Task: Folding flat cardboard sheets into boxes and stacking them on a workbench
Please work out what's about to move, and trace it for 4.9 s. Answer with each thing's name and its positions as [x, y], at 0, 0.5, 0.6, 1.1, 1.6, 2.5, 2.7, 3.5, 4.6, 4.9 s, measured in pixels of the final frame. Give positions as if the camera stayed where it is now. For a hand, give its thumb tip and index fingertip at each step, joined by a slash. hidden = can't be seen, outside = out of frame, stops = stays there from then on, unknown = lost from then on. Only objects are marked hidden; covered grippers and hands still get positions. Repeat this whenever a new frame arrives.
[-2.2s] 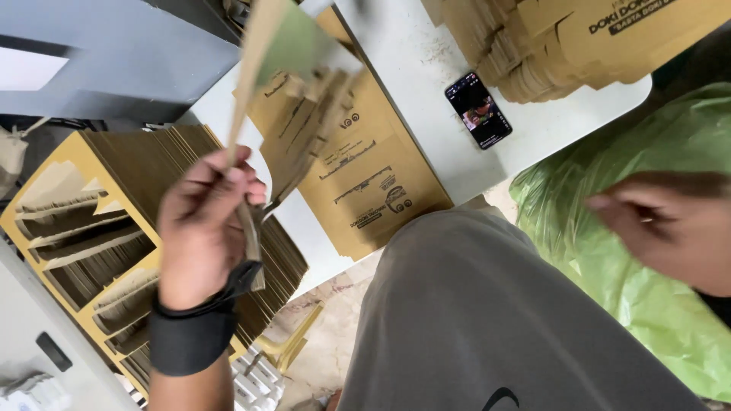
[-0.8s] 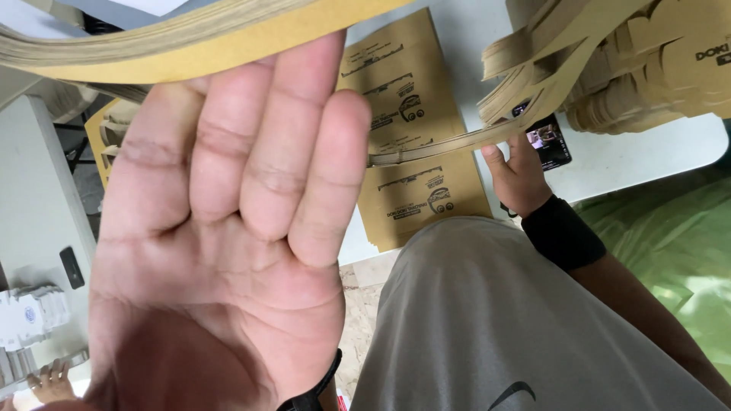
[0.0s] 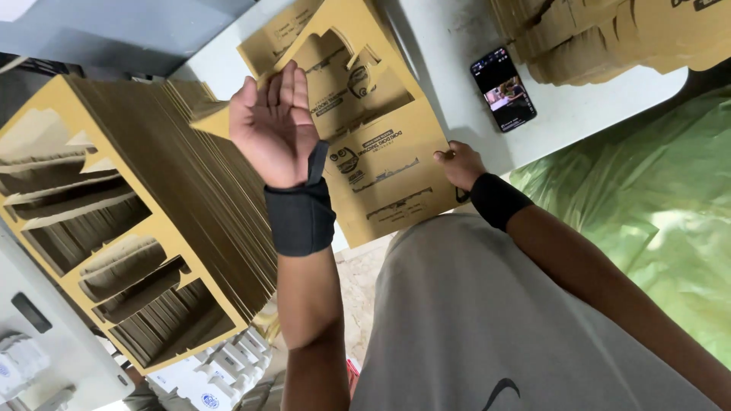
left hand: [249, 87]/[264, 73] [308, 140]/[308, 142] [317, 182]/[314, 182] [336, 228]/[326, 224] [352, 242]/[325, 219] [343, 212]/[335, 213] [343, 212]/[335, 212] [333, 217]/[330, 221] [337, 234]/[344, 225] [350, 233]/[355, 225]
right hand: [436, 153]/[455, 160] [438, 152]/[448, 154] [436, 151]/[451, 149] [426, 158]/[440, 156] [420, 162]/[436, 156] [380, 203]/[387, 208] [339, 226]/[355, 230] [352, 219]/[366, 219] [340, 219]/[354, 223] [343, 215]/[355, 220]

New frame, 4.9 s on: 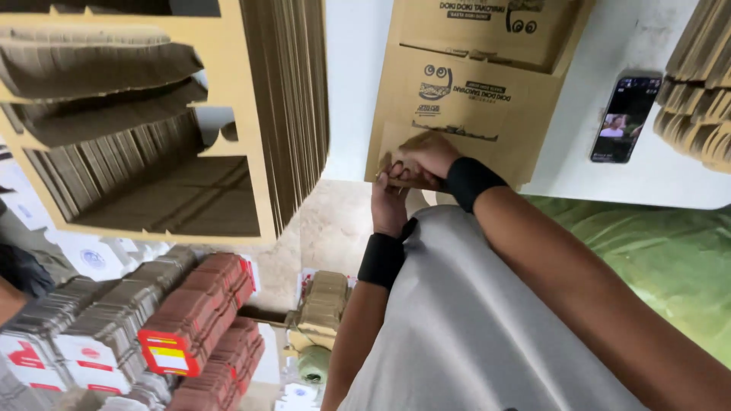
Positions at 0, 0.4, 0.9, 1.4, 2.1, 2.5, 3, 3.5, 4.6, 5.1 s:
left hand: [385, 172]/[391, 165] [379, 170]/[395, 177] [372, 174]/[391, 178] [385, 160]/[366, 154] [481, 189]/[523, 139] [475, 182]/[526, 134] [480, 176]/[516, 132] [426, 115]/[408, 78] [409, 93]/[393, 104] [384, 107]/[378, 97]
right hand: [398, 153]/[407, 164] [428, 178]/[445, 189] [427, 177]/[447, 189] [442, 162]/[452, 178] [504, 186]/[480, 197] [507, 190]/[481, 206] [515, 187]/[486, 202] [511, 198]/[486, 217] [402, 119]/[417, 129] [406, 102]/[420, 133]

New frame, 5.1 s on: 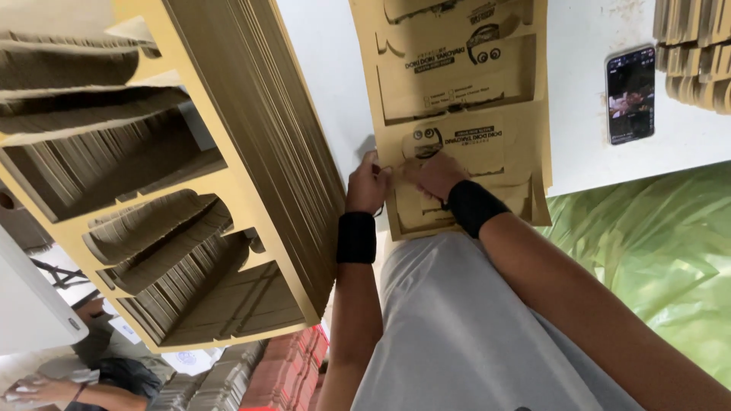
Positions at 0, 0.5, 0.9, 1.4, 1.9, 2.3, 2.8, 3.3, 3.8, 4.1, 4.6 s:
bundle of printed die-cut cardboard sheets: [457, 112] [459, 111] [458, 109] [447, 115] [449, 112] [454, 108] [456, 101] [457, 105] [463, 108] [436, 114] [435, 112]
left hand: [389, 166]/[381, 158] [396, 182]/[387, 171] [403, 187]/[392, 172] [391, 188]/[375, 190] [406, 182]/[390, 186] [411, 186]/[393, 176] [400, 161]/[389, 164] [402, 151]/[389, 143] [414, 169]/[384, 136] [387, 170]/[366, 156] [390, 171]/[368, 160]
right hand: [406, 155]/[428, 178] [408, 190]/[423, 195] [415, 181]/[426, 187] [414, 171]/[434, 182] [399, 170]/[418, 185] [408, 167]/[416, 178] [413, 191]/[432, 198] [407, 143]/[413, 172] [406, 164]/[408, 163] [511, 146]/[525, 132] [509, 122]/[528, 120]

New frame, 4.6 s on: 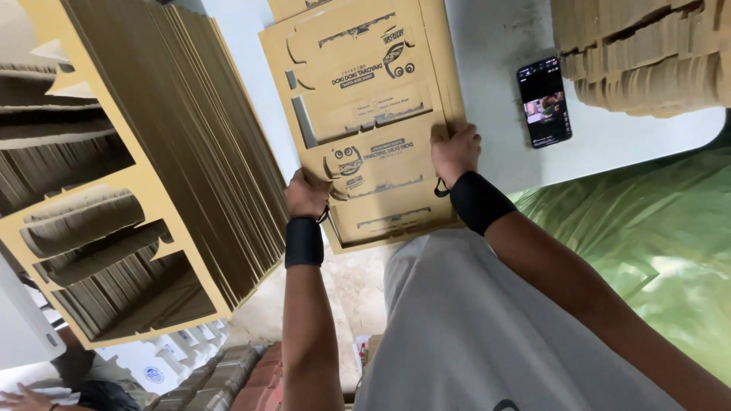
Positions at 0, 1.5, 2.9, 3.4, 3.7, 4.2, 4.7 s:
left hand: [330, 183]/[313, 174] [423, 141]/[352, 119] [439, 156]/[361, 125] [438, 149]/[361, 123] stops
right hand: [435, 135]/[455, 133] [432, 140]/[441, 136] [451, 153]/[452, 147] [445, 157]/[451, 154] [451, 157]/[454, 156] [455, 159]/[457, 152] [447, 167]/[456, 151]

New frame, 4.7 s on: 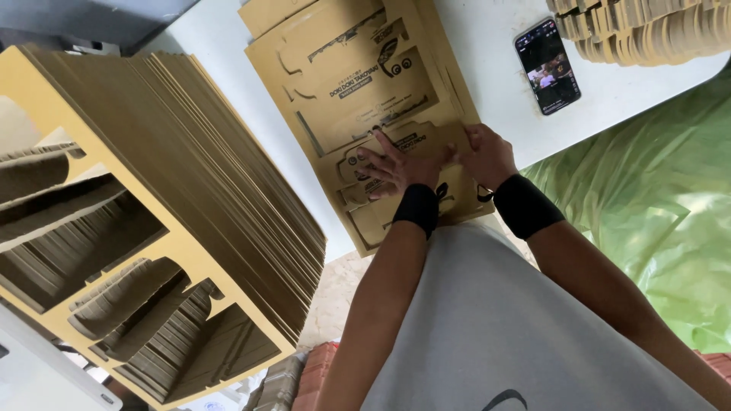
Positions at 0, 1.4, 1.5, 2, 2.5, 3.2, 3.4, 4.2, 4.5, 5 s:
right hand: [463, 150]/[468, 132] [466, 143]/[461, 168] [463, 142]/[457, 167] [468, 142]/[469, 156] [468, 134]/[475, 152] [460, 145]/[468, 139] [463, 139]/[466, 134] [460, 145]/[464, 135] [460, 145]/[464, 141] [460, 140]/[463, 143]

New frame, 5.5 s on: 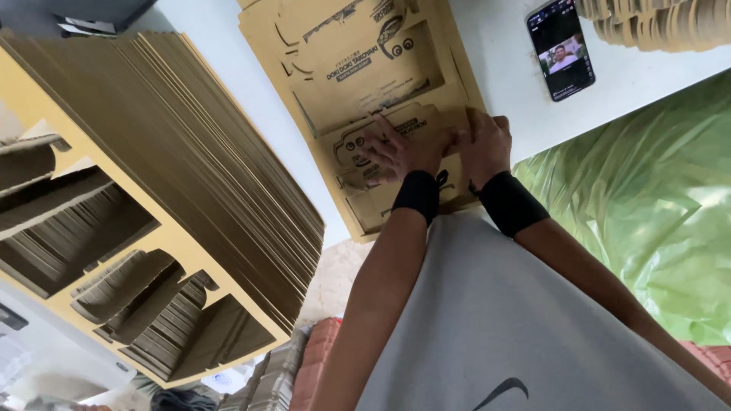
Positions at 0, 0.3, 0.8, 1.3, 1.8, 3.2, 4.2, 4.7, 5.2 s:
left hand: [454, 124]/[372, 117] [452, 127]/[369, 121] [455, 127]/[367, 120] [453, 128]/[367, 120] [447, 131]/[368, 121] [452, 130]/[368, 123] [450, 127]/[366, 123] [437, 130]/[367, 124] [441, 131]/[366, 121]
right hand: [463, 132]/[469, 125] [463, 134]/[472, 125] [460, 134]/[467, 124] [463, 132]/[467, 124] [460, 135]/[466, 128] [457, 130]/[465, 123] [453, 135]/[463, 133] [447, 149]/[455, 143] [454, 145]/[456, 145]

